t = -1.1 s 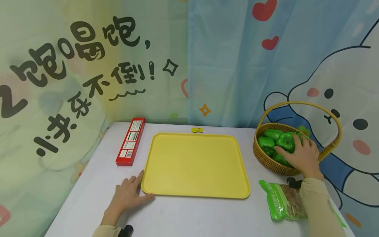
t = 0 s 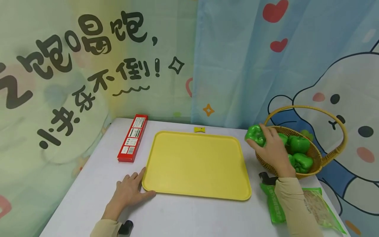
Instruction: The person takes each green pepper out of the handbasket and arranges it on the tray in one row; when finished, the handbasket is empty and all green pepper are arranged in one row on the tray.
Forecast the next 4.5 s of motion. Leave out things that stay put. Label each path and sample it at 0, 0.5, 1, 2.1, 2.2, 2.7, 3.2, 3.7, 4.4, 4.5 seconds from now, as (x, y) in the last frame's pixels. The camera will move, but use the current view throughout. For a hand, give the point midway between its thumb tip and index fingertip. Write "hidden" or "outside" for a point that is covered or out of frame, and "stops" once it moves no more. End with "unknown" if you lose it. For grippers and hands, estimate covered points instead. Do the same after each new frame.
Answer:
green bell pepper: (256, 136) (205, 155) (172, 153) (153, 152) stops
green bell pepper: (290, 161) (290, 161) (290, 161) (290, 161) (290, 161) (290, 161) (285, 160) (282, 160) (284, 158) (283, 156)
right hand: (257, 133) (206, 151) (174, 148) (160, 143) (165, 142) (217, 140) (273, 145) (281, 154) (286, 150) (287, 147)

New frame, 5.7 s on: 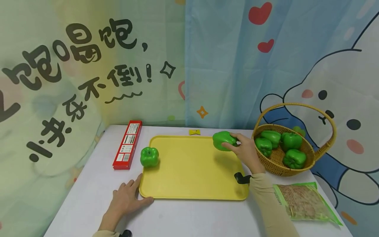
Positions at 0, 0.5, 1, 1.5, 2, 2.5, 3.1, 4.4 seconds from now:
green bell pepper: (224, 141) (213, 142) (207, 143) (196, 148) (186, 155) (175, 158) (167, 158) (167, 159)
right hand: (229, 139) (220, 141) (213, 139) (204, 147) (193, 156) (182, 158) (175, 157) (186, 154)

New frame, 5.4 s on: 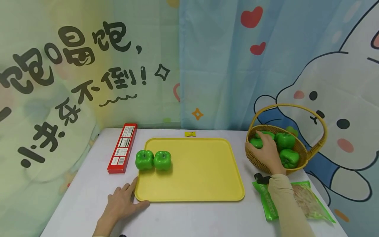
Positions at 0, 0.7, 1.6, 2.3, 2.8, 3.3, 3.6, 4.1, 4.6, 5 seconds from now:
green bell pepper: (256, 144) (257, 145) (258, 145) (260, 136) (238, 139) (216, 149) (206, 157) (196, 161) (185, 161) (181, 160)
right hand: (254, 137) (258, 140) (259, 140) (263, 131) (239, 135) (214, 145) (205, 152) (195, 158) (185, 158) (181, 157)

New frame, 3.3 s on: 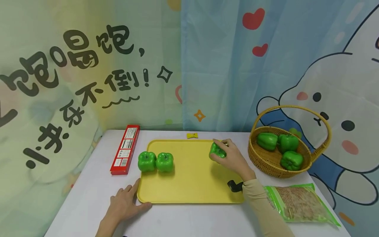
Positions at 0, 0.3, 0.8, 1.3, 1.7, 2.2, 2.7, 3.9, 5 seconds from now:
green bell pepper: (218, 151) (208, 159) (198, 162) (187, 162) (183, 162) stops
right hand: (216, 146) (207, 154) (197, 159) (187, 160) (183, 159) (182, 158) (184, 157) (259, 148) (287, 156)

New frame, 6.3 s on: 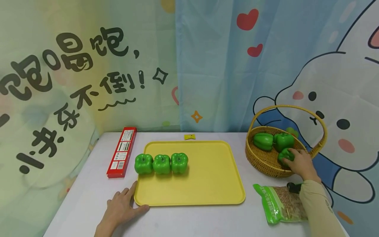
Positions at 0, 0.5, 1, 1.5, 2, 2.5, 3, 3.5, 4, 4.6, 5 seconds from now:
green bell pepper: (287, 157) (287, 154) (272, 148) (244, 150) (219, 158) (208, 163) (200, 163) (196, 162) stops
right hand: (288, 153) (288, 148) (275, 142) (247, 143) (221, 150) (208, 156) (202, 161) (197, 160) (198, 159) (208, 160) (234, 148)

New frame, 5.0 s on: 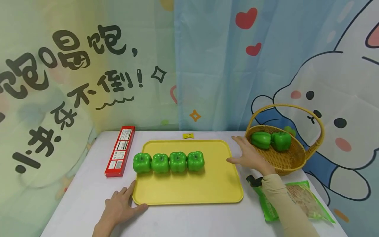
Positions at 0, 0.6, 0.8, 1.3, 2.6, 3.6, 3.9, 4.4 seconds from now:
green bell pepper: (261, 140) (261, 138) (260, 139) (260, 140) (259, 136) (247, 145) (236, 150) (223, 157)
right hand: (233, 147) (260, 133) (262, 133) (264, 133) (262, 134) (248, 141) (235, 147) (224, 153)

